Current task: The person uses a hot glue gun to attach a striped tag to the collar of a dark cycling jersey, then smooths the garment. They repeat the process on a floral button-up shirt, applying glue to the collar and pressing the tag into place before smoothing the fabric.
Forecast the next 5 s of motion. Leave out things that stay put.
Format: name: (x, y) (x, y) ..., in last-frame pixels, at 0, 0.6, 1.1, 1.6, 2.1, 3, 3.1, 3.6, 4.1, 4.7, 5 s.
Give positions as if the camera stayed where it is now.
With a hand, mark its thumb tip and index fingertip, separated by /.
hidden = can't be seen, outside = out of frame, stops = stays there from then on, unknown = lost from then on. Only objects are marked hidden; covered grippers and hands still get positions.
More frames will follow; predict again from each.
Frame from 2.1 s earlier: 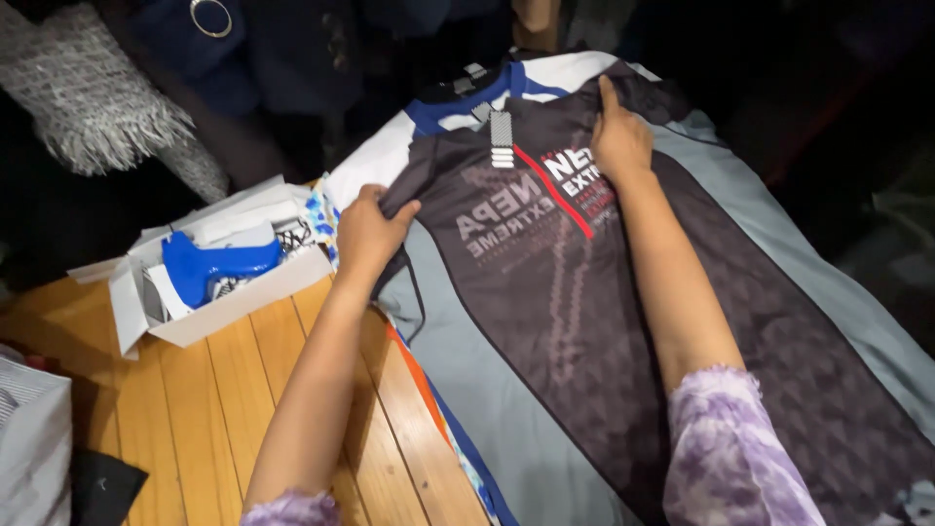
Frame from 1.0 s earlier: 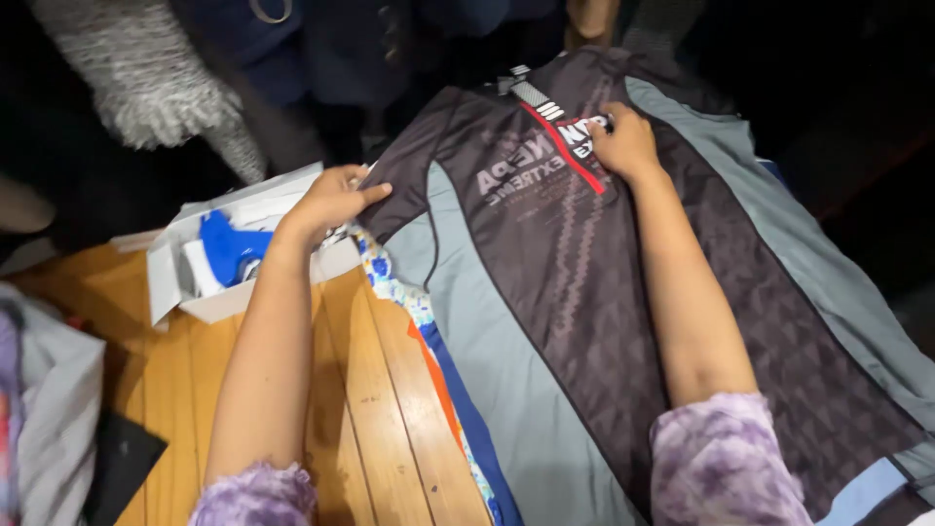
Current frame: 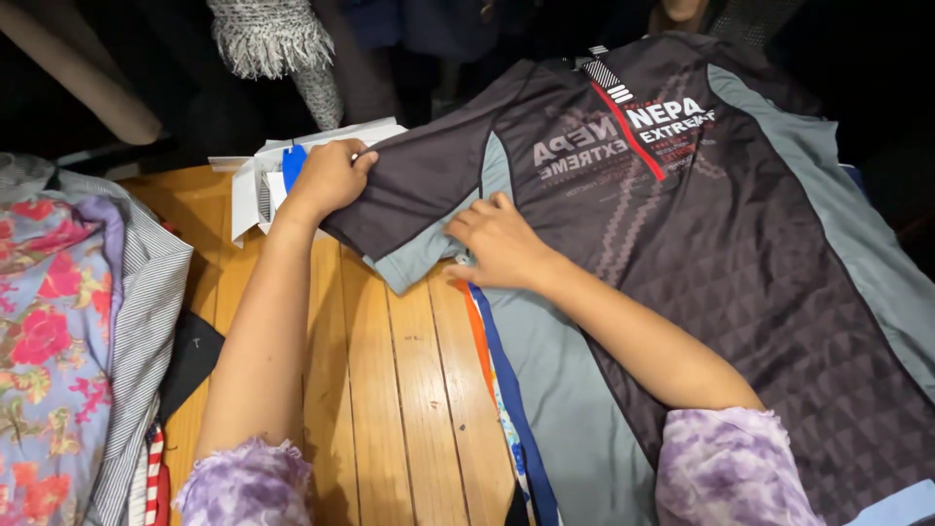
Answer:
left hand: (376, 155)/(373, 159) (511, 106)/(514, 91) (476, 136)/(474, 127) (547, 148)/(551, 124) (598, 163)/(592, 141) (593, 157)/(579, 129) (593, 151)/(588, 127) (627, 310)/(643, 277) outside/(762, 519) outside/(736, 522) outside
right hand: (444, 272)/(450, 236) (583, 170)/(578, 174) (514, 189)/(490, 154) (742, 139)/(757, 120) (826, 150)/(831, 140) (702, 121)/(703, 116) (707, 159)/(708, 148) (885, 351)/(897, 335) outside outside outside

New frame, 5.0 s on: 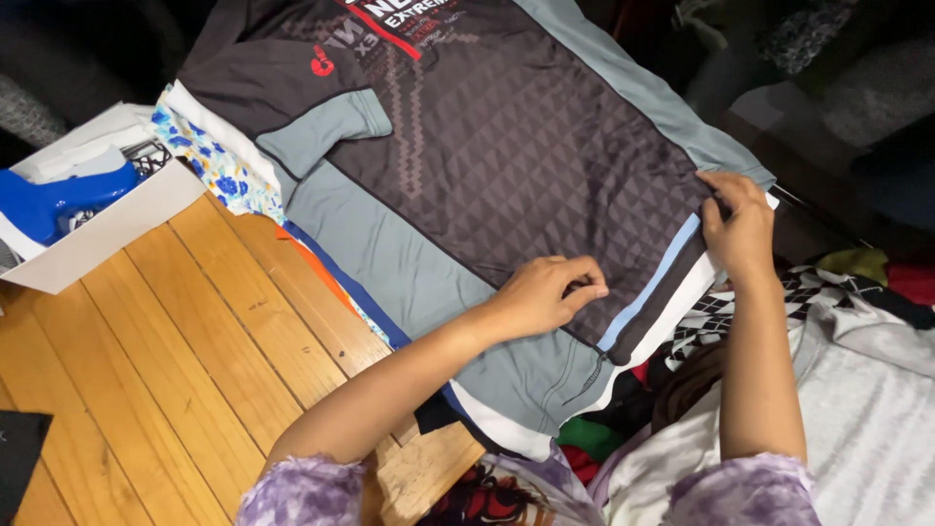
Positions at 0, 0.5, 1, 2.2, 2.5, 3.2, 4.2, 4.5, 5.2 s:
dark NEPA cycling jersey: (489, 149) (493, 181) (416, 145) (412, 89) (391, 105) outside stops
left hand: (603, 291)/(600, 291) (603, 295)/(608, 288) (366, 123)/(332, 102) (243, 54)/(216, 41) (292, 88)/(230, 59) (233, 241)/(214, 210) outside outside outside
right hand: (712, 203)/(698, 175) (759, 226)/(738, 191) (421, 94)/(422, 63) outside outside (330, 152)/(319, 105) outside outside outside

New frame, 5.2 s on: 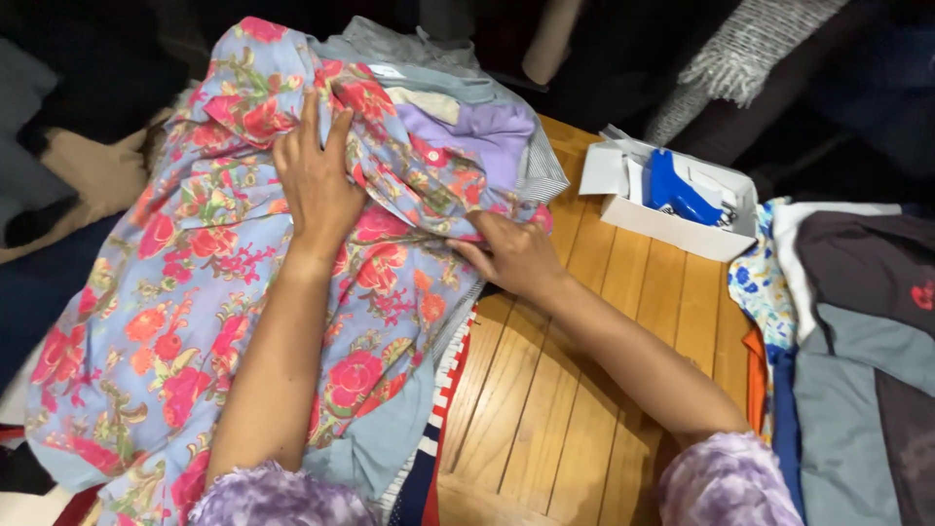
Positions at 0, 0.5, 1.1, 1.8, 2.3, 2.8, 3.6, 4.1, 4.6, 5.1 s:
floral button-up shirt: (256, 278) (309, 280) (430, 326) (450, 328) (510, 389) (507, 409) (538, 371) (522, 394) (526, 429) (540, 411)
left hand: (345, 180)/(347, 112) (425, 222)/(449, 175) (546, 259)/(569, 217) (542, 258)/(554, 236) (582, 352)/(591, 302) (568, 334)/(559, 337) (587, 215)/(606, 208) (585, 329)/(583, 323) (596, 290)/(583, 274) (602, 247)/(614, 247)
right hand: (452, 246)/(473, 225) (639, 297)/(640, 283) (754, 309)/(760, 294) (666, 405)/(651, 386) (760, 428)/(750, 411) (701, 434)/(691, 425) (851, 311)/(843, 283) (692, 385)/(692, 374) (738, 350)/(730, 345) (776, 307)/(779, 302)

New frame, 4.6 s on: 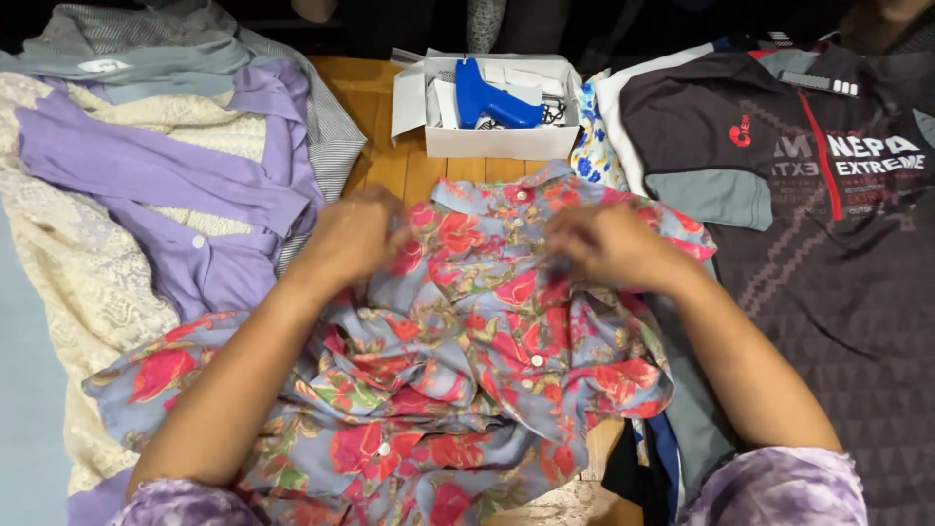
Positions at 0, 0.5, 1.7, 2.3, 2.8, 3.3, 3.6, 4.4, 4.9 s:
floral button-up shirt: (453, 373) (461, 347) (470, 363) (467, 358) stops
left hand: (413, 232)/(402, 218) (395, 187)/(402, 183) (480, 229)/(482, 211) (472, 211)/(477, 202) (502, 218)/(509, 214) (494, 211)/(500, 210) (493, 210)/(498, 210) stops
right hand: (554, 247)/(551, 243) (597, 187)/(596, 181) (519, 223)/(513, 209) (529, 213)/(522, 204) (514, 209)/(516, 198) (509, 212)/(508, 197) (505, 210)/(506, 197) (505, 212)/(504, 200) (505, 211)/(499, 198)

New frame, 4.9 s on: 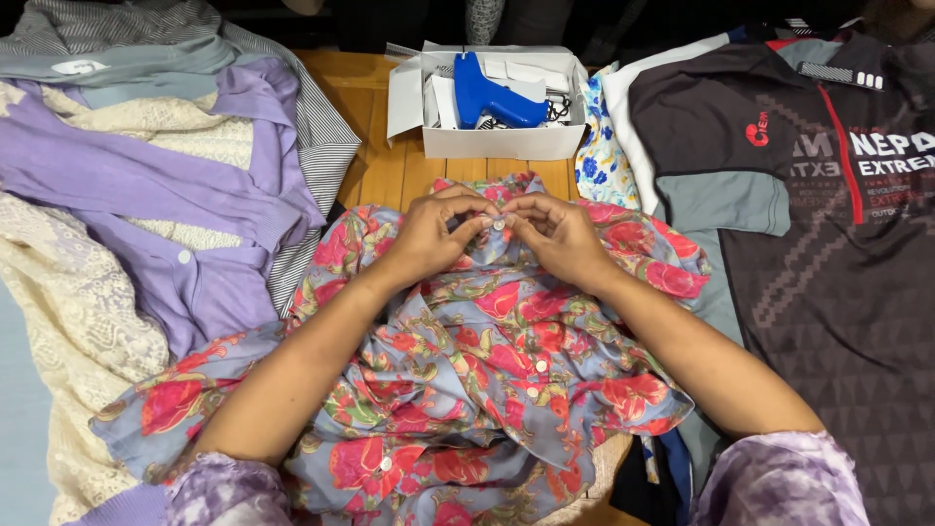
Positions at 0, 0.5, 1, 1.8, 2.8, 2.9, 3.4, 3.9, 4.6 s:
blue tagging gun: (486, 95) (486, 95) (486, 95) (486, 95) (473, 92) (472, 90) (529, 79) (602, 169) (635, 173)
left hand: (490, 223)/(498, 211) (493, 248)/(490, 236) (457, 207)/(434, 216) (473, 233)/(468, 220) (427, 185)/(435, 158) (421, 181)/(430, 154) (422, 174)/(433, 157) (461, 106)/(436, 101) (468, 168)/(493, 145)
right hand: (508, 218)/(501, 204) (502, 253)/(503, 233) (537, 206)/(547, 209) (488, 231)/(484, 209) (494, 113)/(490, 74) (484, 115)/(482, 72) (550, 108)/(543, 53) (569, 177)/(564, 165) (569, 178)/(571, 169)

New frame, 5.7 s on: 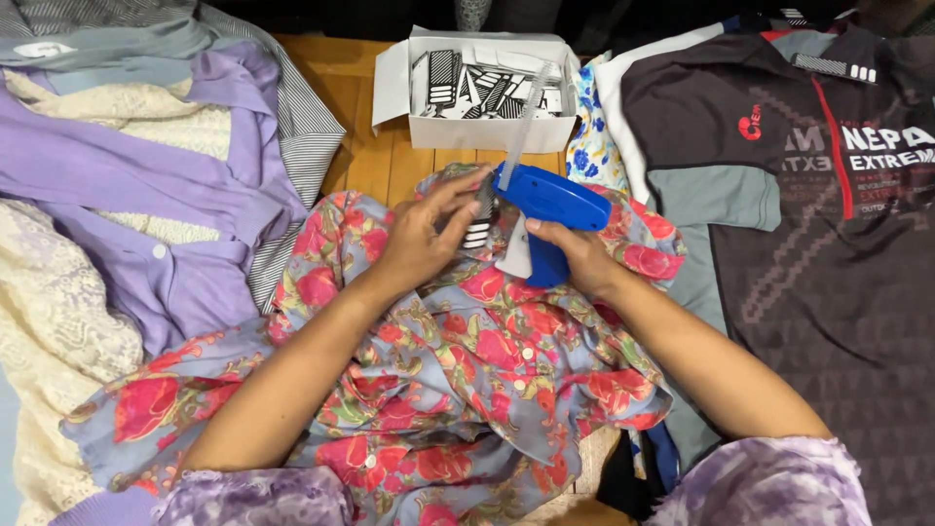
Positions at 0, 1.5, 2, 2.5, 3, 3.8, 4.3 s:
blue tagging gun: (549, 213) (563, 209) (560, 210) (560, 205) (578, 189) (573, 199) (575, 201)
black-and-white striped tag: (479, 221) (516, 214) (513, 215) (514, 213) (535, 204) (532, 226) (532, 228)
left hand: (480, 210)/(493, 170) (458, 159)/(475, 167) (459, 160)/(472, 175) (471, 194)/(478, 165) (473, 216)/(469, 207) (481, 212)/(487, 206) (479, 211)/(484, 210)
right hand: (514, 213)/(519, 214) (543, 216)/(535, 202) (541, 215)/(534, 211) (532, 207)/(533, 205) (548, 184)/(560, 185) (555, 205)/(557, 195) (559, 209)/(553, 197)

